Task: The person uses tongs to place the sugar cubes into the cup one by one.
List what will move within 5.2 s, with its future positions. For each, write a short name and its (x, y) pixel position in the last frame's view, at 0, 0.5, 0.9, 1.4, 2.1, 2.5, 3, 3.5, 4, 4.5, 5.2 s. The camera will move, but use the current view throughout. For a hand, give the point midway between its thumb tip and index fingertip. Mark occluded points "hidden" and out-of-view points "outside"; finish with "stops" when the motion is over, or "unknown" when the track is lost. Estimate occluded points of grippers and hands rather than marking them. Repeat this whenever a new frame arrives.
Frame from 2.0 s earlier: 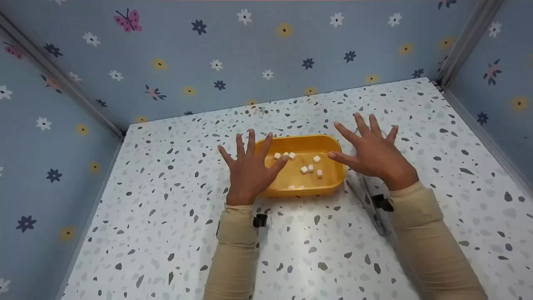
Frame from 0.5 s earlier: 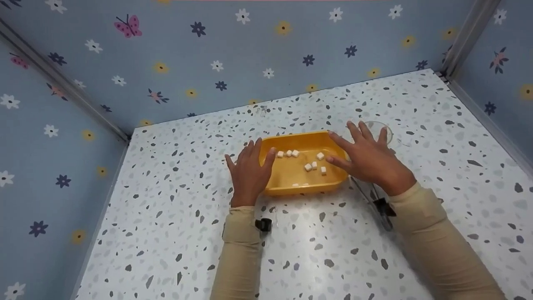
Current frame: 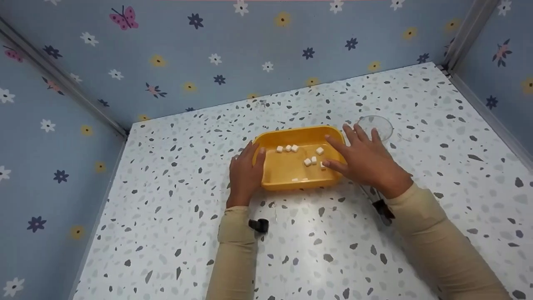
metal tongs: (371, 197) (371, 197) (371, 197) (371, 197) (371, 197) (371, 197) (371, 197) (363, 189) (360, 186) (357, 182) (357, 181)
right hand: (319, 146) (325, 151) (325, 157) (329, 156) (334, 164) (341, 167) (354, 176) (363, 194) (366, 195) stops

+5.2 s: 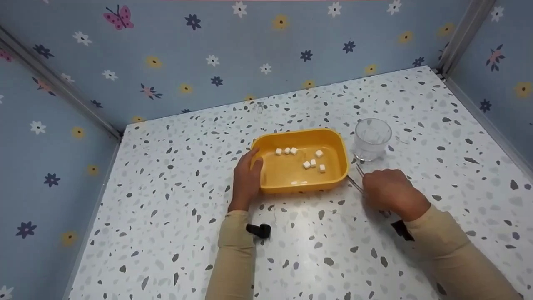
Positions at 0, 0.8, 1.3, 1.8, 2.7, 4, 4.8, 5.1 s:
metal tongs: (362, 185) (368, 183) (373, 178) (375, 172) (375, 167) (366, 162) (357, 165) (353, 165)
right hand: (367, 194) (373, 193) (376, 188) (376, 183) (378, 173) (364, 164) (354, 164) (349, 164)

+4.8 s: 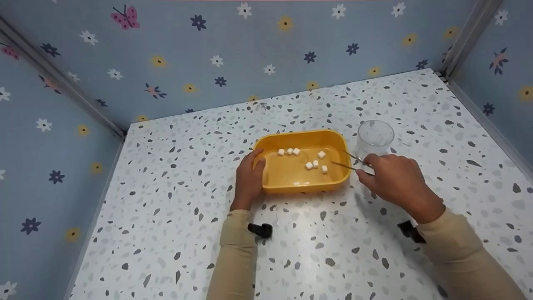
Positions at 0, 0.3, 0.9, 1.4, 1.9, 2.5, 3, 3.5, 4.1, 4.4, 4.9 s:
metal tongs: (360, 166) (356, 166) (352, 166) (349, 168) (345, 169) (344, 170) (343, 170) (342, 168) (343, 164) (344, 162) (349, 157)
white sugar cube: (325, 169) (325, 169) (325, 169) (325, 169) (325, 169) (325, 169) (324, 168) (324, 164) (323, 159) (324, 157) (328, 150)
right hand: (356, 165) (351, 166) (348, 166) (342, 167) (339, 168) (338, 169) (338, 169) (337, 167) (339, 163) (340, 161) (345, 157)

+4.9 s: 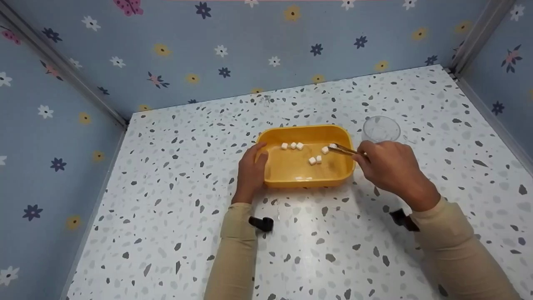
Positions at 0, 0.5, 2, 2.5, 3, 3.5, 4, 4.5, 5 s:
metal tongs: (353, 153) (357, 150) (390, 134) (390, 135) stops
white sugar cube: (332, 146) (336, 143) (370, 124) (371, 127) (369, 132) (369, 132) (369, 132) (369, 131) hidden
right hand: (350, 153) (353, 151) (391, 135) (390, 136) stops

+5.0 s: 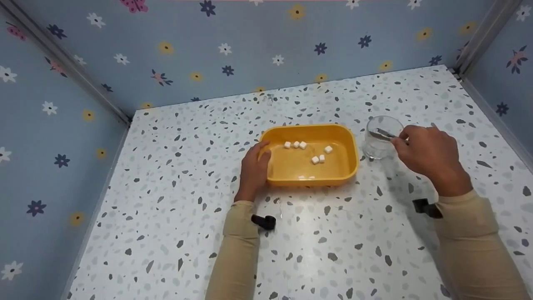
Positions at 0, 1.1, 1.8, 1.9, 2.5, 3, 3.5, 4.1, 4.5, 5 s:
metal tongs: (391, 137) (393, 135) (380, 137) (376, 139) (362, 147) (352, 154) (347, 159) (343, 161) stops
right hand: (390, 138) (394, 136) (380, 139) (376, 140) (360, 147) (351, 152) (343, 161) (338, 163) (335, 161) (334, 160)

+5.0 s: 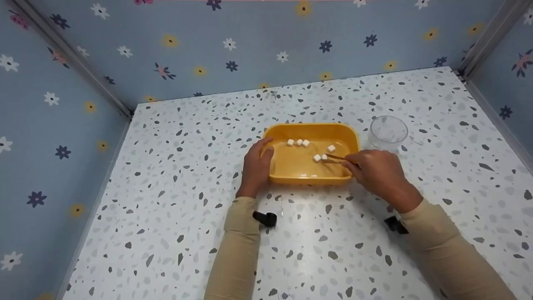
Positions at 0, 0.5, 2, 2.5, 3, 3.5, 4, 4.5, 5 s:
metal tongs: (343, 161) (344, 160) (345, 156) (347, 154) (350, 151) (355, 147) (363, 140) (376, 134) (392, 130)
white sugar cube: (324, 157) (325, 156) (327, 150) (329, 148) (332, 144) (336, 139) (344, 131) (356, 123) (372, 119)
right hand: (337, 159) (338, 158) (340, 155) (343, 152) (346, 149) (352, 145) (362, 139) (375, 132) (393, 128)

